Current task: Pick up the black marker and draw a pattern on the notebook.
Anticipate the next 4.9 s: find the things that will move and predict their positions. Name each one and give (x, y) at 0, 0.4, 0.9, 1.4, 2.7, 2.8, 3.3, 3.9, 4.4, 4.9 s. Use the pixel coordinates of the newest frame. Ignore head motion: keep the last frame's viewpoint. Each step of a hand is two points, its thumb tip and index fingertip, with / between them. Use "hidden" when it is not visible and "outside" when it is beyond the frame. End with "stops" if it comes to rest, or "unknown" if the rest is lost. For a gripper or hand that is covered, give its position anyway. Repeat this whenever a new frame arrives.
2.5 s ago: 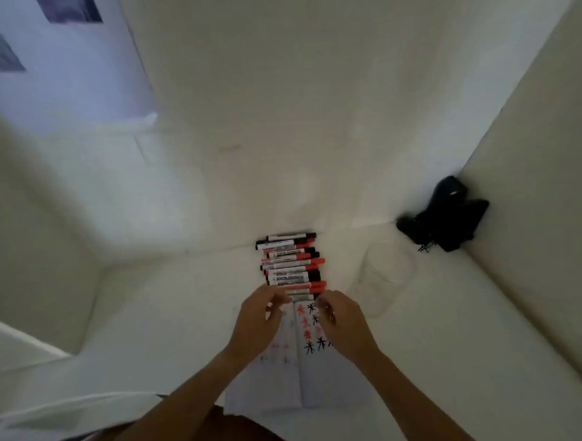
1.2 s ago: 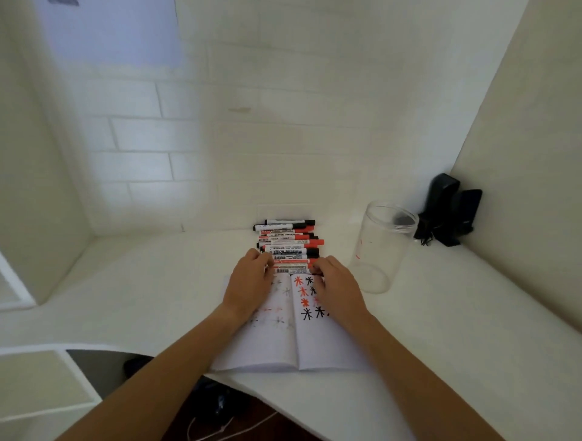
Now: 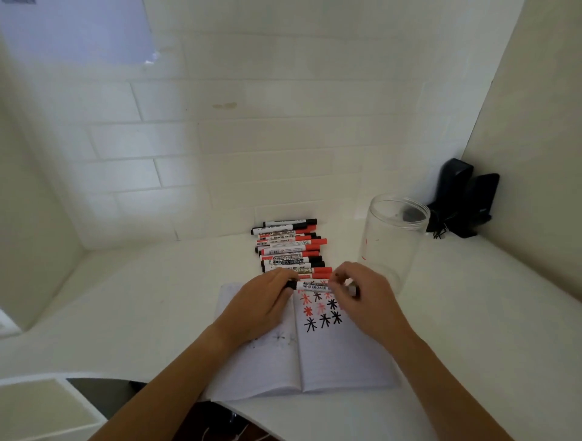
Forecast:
black marker with white barrel: (316, 286) (313, 296) (329, 285) (353, 274) (386, 303) stops
left hand: (292, 285)/(299, 283) (296, 294)/(297, 301) (262, 272)/(262, 271) (269, 293)/(256, 264) (311, 342)/(311, 298) stops
right hand: (330, 281)/(332, 284) (302, 296)/(302, 294) (326, 293)/(318, 261) (336, 277)/(334, 275) (357, 306)/(364, 313) (359, 306)/(366, 313) (357, 306)/(365, 314) (360, 310)/(370, 317) (358, 306)/(367, 314) (360, 303)/(368, 313)

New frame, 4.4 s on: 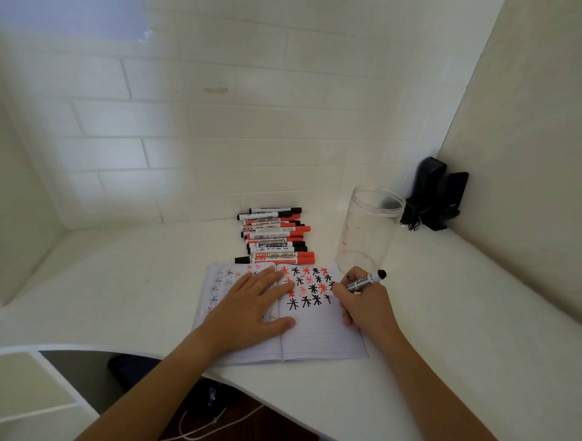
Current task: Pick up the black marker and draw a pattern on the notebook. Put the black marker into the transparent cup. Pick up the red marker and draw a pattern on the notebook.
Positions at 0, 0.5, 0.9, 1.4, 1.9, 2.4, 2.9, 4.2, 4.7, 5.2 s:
black marker with white barrel: (362, 283) (363, 282) (365, 284) (365, 285) (354, 287) (321, 298) (311, 285) (406, 183) (365, 243) (365, 243)
left hand: (292, 317)/(294, 278) (294, 318)/(294, 278) (293, 318)/(294, 278) (235, 261)/(241, 258) (278, 289)/(288, 279) (286, 299)/(299, 289) (288, 288)/(293, 287) (287, 302)/(294, 273) stops
right hand: (337, 287)/(345, 294) (340, 284)/(346, 293) (339, 288)/(348, 296) (338, 283)/(345, 293) (335, 276)/(327, 276) (308, 289)/(304, 290) (330, 276)/(328, 284) (418, 167)/(420, 159) (375, 201)/(379, 216) (296, 250)/(294, 249)

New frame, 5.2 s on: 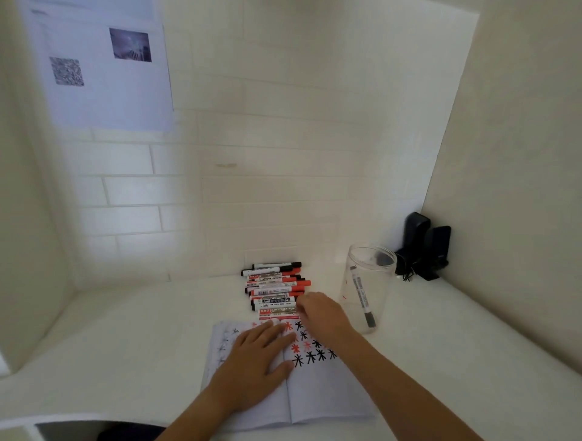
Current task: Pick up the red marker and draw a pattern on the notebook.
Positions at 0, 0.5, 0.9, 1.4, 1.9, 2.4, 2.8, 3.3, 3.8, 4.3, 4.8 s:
red marker with white barrel: (286, 316) (283, 303) (301, 332) (301, 352) (299, 361) (348, 330) (361, 327) (367, 341) stops
left hand: (291, 360)/(296, 329) (291, 358)/(295, 329) (282, 346)/(279, 350) (285, 348)/(282, 355) (280, 353)/(278, 360) (281, 356)/(288, 341) (293, 369)/(290, 338) (297, 375)/(289, 338) stops
right hand: (299, 305)/(297, 304) (297, 310)/(298, 309) (288, 336)/(290, 333) (295, 357)/(293, 344) (292, 359)/(294, 348) (354, 326)/(339, 316) (349, 321)/(344, 330) (350, 337)/(345, 333) (346, 340)/(351, 350) (351, 339)/(357, 350) (351, 345)/(358, 355)

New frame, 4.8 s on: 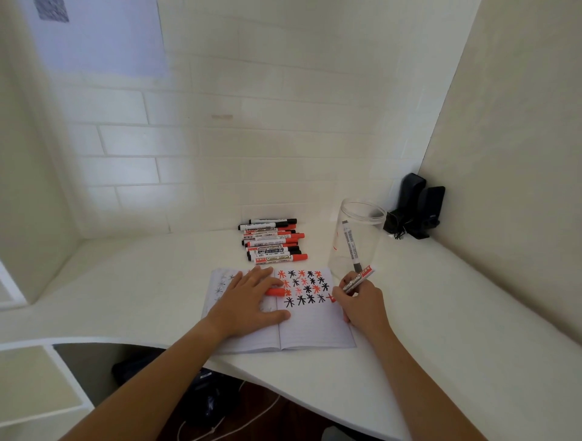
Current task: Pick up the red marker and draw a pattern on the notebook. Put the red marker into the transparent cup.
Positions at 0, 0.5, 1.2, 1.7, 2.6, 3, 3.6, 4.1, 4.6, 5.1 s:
red marker with white barrel: (355, 282) (352, 281) (354, 283) (344, 285) (297, 287) (298, 290) (294, 291) (343, 194) (358, 218) (351, 254)
left hand: (288, 312)/(282, 282) (288, 311)/(282, 282) (287, 311)/(283, 283) (276, 296)/(277, 291) (271, 293)/(277, 288) (275, 289)/(277, 293) (272, 290)/(275, 291) (281, 301)/(285, 275) stops
right hand: (339, 290)/(344, 298) (334, 285)/(340, 293) (336, 290)/(340, 298) (323, 285)/(328, 283) (307, 280)/(308, 281) (300, 296)/(303, 294) (299, 297)/(300, 295) (356, 205)/(362, 199) (363, 205)/(363, 192) (345, 220)/(343, 211)

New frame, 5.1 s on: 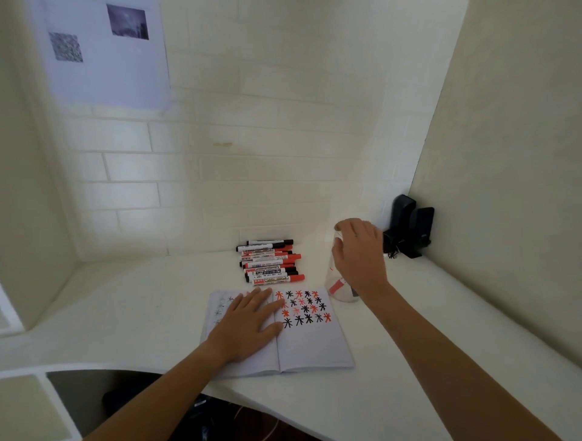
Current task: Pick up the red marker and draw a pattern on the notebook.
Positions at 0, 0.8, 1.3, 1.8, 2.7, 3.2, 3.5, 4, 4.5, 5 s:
red marker with white barrel: (278, 279) (280, 285) (295, 302) (298, 305) (287, 320) (287, 322) (288, 321) (316, 301) (320, 307) (312, 319)
left hand: (279, 321)/(282, 296) (280, 322)/(282, 296) (276, 313)/(272, 296) (275, 310)/(272, 313) (269, 318)/(271, 321) (267, 320)/(268, 325) (272, 313)/(272, 319) (280, 325)/(281, 299) stops
right hand: (341, 242)/(338, 233) (289, 279)/(289, 277) (285, 307)/(289, 303) (296, 305)/(309, 306) (278, 316)/(284, 317) (275, 317)/(283, 317) (278, 316)/(285, 311) (325, 304)/(311, 287) (306, 307)/(301, 311) (296, 320)/(301, 330)

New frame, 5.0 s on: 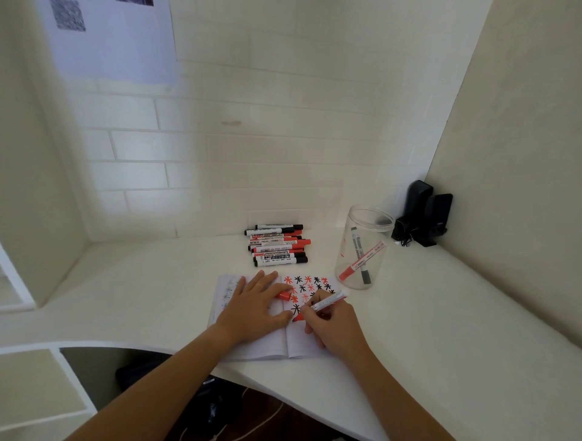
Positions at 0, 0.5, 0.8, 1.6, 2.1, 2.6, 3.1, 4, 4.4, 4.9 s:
red marker with white barrel: (322, 306) (329, 302) (325, 302) (325, 303) (326, 301) (333, 298) (314, 303) (302, 303) (303, 305) (382, 201)
left hand: (291, 312)/(290, 285) (290, 312)/(289, 285) (290, 312)/(289, 285) (290, 311)/(290, 285) (290, 311)/(290, 285) (286, 300)/(292, 289) (282, 305)/(290, 298) (278, 298)/(285, 295) (278, 301)/(285, 298) (288, 303)/(289, 279)
right hand: (305, 306)/(310, 316) (315, 305)/(317, 316) (308, 302)/(312, 314) (309, 305)/(314, 316) (308, 302)/(311, 313) (314, 295)/(312, 302) (306, 299)/(306, 300) (301, 307)/(304, 304) (298, 305)/(300, 304) (399, 194)/(406, 182)

